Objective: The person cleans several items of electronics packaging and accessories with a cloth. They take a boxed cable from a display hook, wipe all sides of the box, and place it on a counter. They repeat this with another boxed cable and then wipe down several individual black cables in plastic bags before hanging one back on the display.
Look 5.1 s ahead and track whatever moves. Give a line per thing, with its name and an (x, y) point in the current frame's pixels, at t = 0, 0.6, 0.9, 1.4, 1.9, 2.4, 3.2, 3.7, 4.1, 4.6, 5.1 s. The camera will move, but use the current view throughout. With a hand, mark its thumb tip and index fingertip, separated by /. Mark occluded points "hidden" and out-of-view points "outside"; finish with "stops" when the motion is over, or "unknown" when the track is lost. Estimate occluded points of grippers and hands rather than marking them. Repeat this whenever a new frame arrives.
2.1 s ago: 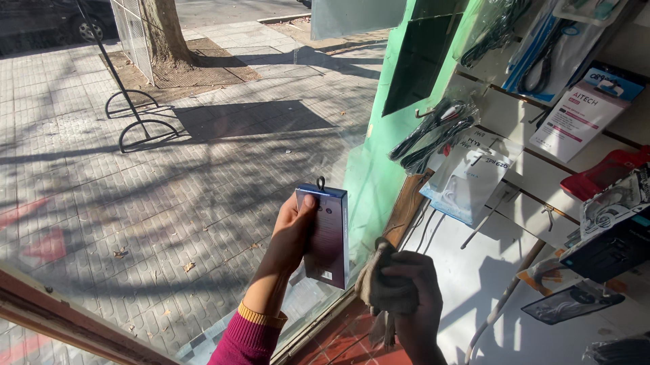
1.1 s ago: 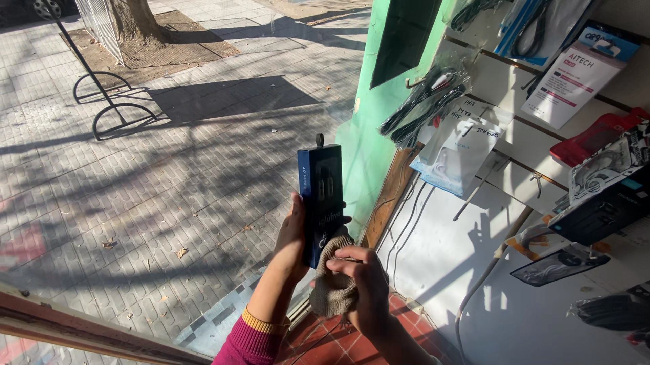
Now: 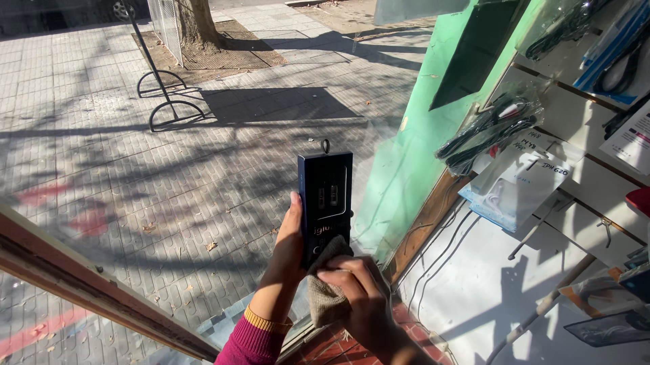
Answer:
beige knitted cloth: (327, 289) (350, 330) outside outside outside outside outside (466, 328) outside outside outside
blue audio cable box: (327, 206) (277, 287) outside outside outside outside outside hidden hidden hidden hidden
left hand: (297, 196)/(333, 202) (228, 294)/(281, 246) outside/(241, 355) outside outside outside outside (309, 321)/(289, 274) (599, 274)/(612, 235) outside outside
right hand: (335, 280)/(327, 267) (337, 289)/(336, 296) (302, 351)/outside outside outside outside outside/(210, 346) (438, 330)/(464, 285) outside outside outside

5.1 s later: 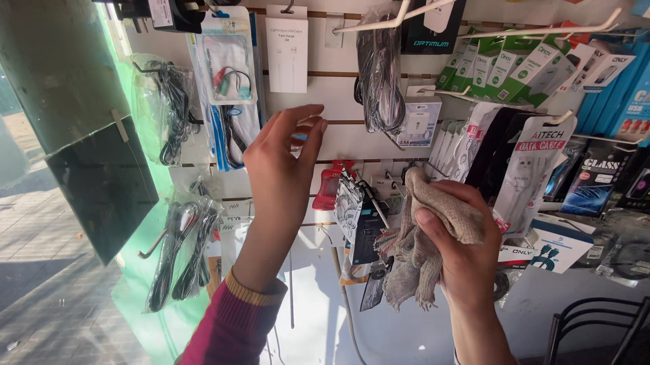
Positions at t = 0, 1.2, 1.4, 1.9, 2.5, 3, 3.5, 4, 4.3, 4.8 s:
beige knitted cloth: (424, 233) (422, 125) (431, 124) (447, 120) (466, 132) (505, 127) (537, 138) (542, 130) (509, 232) (427, 323)
bunch of bagged black cables: (382, 73) (381, 63) (378, 71) (376, 67) (385, 73) (407, 69) (428, 61) (443, 34) (436, 133) (338, 284)
left hand: (317, 123)/(319, 113) (377, 86)/(375, 93) (380, 88)/(378, 91) (379, 84)/(374, 79) (395, 89)/(394, 81) (415, 89)/(413, 76) (438, 90)/(428, 70) (446, 75)/(434, 55) (427, 198)/(421, 153) (332, 330)/(325, 277)
right hand: (422, 209)/(434, 189) (391, 87)/(403, 85) (400, 81)/(412, 74) (405, 78)/(421, 77) (429, 88)/(428, 104) (479, 95)/(451, 67) (531, 108)/(499, 73) (546, 88)/(526, 30) (481, 171)/(473, 162) (408, 275)/(383, 234)

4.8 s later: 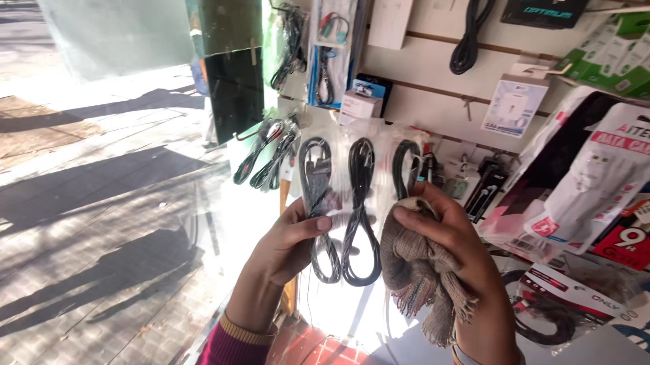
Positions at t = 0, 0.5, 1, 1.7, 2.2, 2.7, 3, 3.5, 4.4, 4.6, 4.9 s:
beige knitted cloth: (419, 266) (336, 260) (262, 206) (194, 229) (222, 292) (296, 252) (198, 235) (193, 247) (254, 225) (278, 240) (226, 277)
bunch of bagged black cables: (357, 203) (262, 252) (233, 270) (206, 273) (209, 239) (199, 258) (203, 279) (192, 262) (215, 268) (205, 267) (205, 256)
left hand: (337, 227)/(351, 197) (248, 243)/(260, 205) (223, 273)/(223, 261) (195, 249)/(208, 219) (193, 237)/(203, 205) (151, 242)/(175, 213) (159, 254)/(197, 230) (149, 238)/(177, 205) (164, 238)/(211, 215) (141, 240)/(184, 210) (154, 236)/(198, 207)
right hand: (415, 216)/(416, 185) (319, 232)/(328, 215) (264, 209)/(249, 187) (202, 234)/(194, 207) (239, 311)/(208, 272) (298, 248)/(285, 236) (218, 259)/(183, 226) (232, 269)/(189, 233) (268, 244)/(253, 203) (286, 246)/(272, 219) (242, 291)/(214, 274)

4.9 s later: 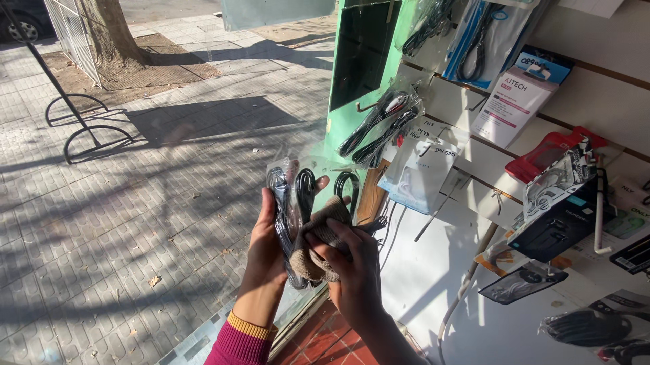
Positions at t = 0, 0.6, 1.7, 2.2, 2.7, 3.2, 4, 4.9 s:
beige knitted cloth: (320, 243) (347, 305) (276, 211) (282, 234) (294, 236) (327, 259) (358, 259) (364, 260)
bunch of bagged black cables: (305, 218) (309, 230) (276, 251) (296, 227) (308, 226) (276, 234) (262, 224) (244, 239)
left hand: (264, 187)/(307, 168) (266, 189)/(297, 167) (251, 217)/(278, 207) (274, 219)/(291, 190) (266, 209)/(292, 215) (241, 201)/(265, 203) (196, 192)/(225, 161) (182, 204)/(215, 170)
right hand: (332, 261)/(311, 239) (343, 272)/(338, 242) (291, 229)/(270, 196) (306, 274)/(285, 245) (314, 277)/(287, 240) (348, 272)/(307, 262) (370, 246)/(341, 228) (373, 272)/(345, 249)

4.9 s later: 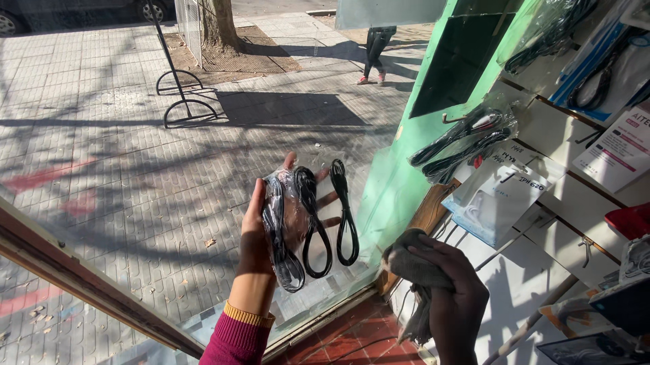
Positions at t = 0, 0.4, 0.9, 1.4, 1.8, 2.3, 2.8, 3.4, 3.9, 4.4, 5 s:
beige knitted cloth: (416, 272) (288, 271) (331, 323) (314, 287) (310, 336) outside outside outside outside outside (467, 344)
bunch of bagged black cables: (308, 221) (303, 216) (291, 235) (267, 237) (236, 319) outside outside outside outside outside hidden
left hand: (261, 178)/(293, 153) (268, 183)/(306, 165) (260, 190)/(298, 174) (237, 209)/(278, 200) (187, 278)/(217, 272) outside outside outside outside outside (319, 254)/(319, 227)
right hand: (423, 287)/(399, 256) (307, 295)/(287, 271) (356, 301)/(343, 272) (315, 282)/(298, 263) (295, 346)/(293, 284) outside outside outside outside outside (468, 339)/(480, 284)

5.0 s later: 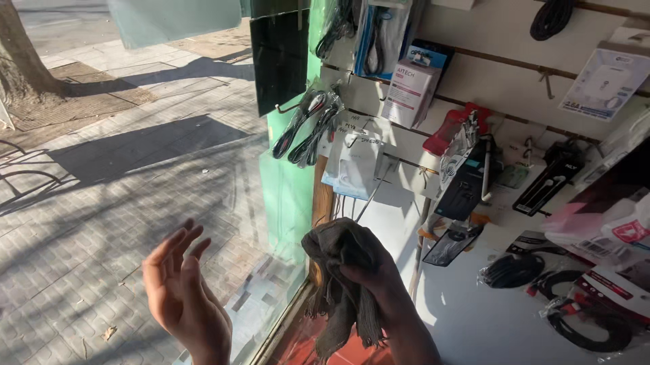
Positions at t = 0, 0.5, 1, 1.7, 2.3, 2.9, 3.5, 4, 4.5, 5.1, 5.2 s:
beige knitted cloth: (343, 276) (490, 160) (551, 29) (532, 23) (549, 19) outside (489, 145) (510, 85) (395, 143) (355, 162) (371, 137)
coiled black cable: (554, 17) (554, 17) outside outside outside outside (492, 18) (416, 61) (377, 136) (338, 170) (324, 166)
left hand: (187, 262)/(178, 239) (327, 140)/(335, 121) (339, 91)/(353, 78) (360, 88)/(378, 91) (384, 80)/(403, 76) outside (493, 80)/(512, 63) (410, 92)/(422, 98) (371, 159)/(367, 174) (328, 179)/(331, 188) (314, 182)/(320, 190)
right hand: (339, 271)/(341, 229) (515, 147)/(507, 118) outside outside/(574, 2) outside outside (480, 104)/(499, 113) (511, 81)/(580, 47) (407, 102)/(402, 89) (338, 139)/(334, 131) (338, 130)/(334, 125)

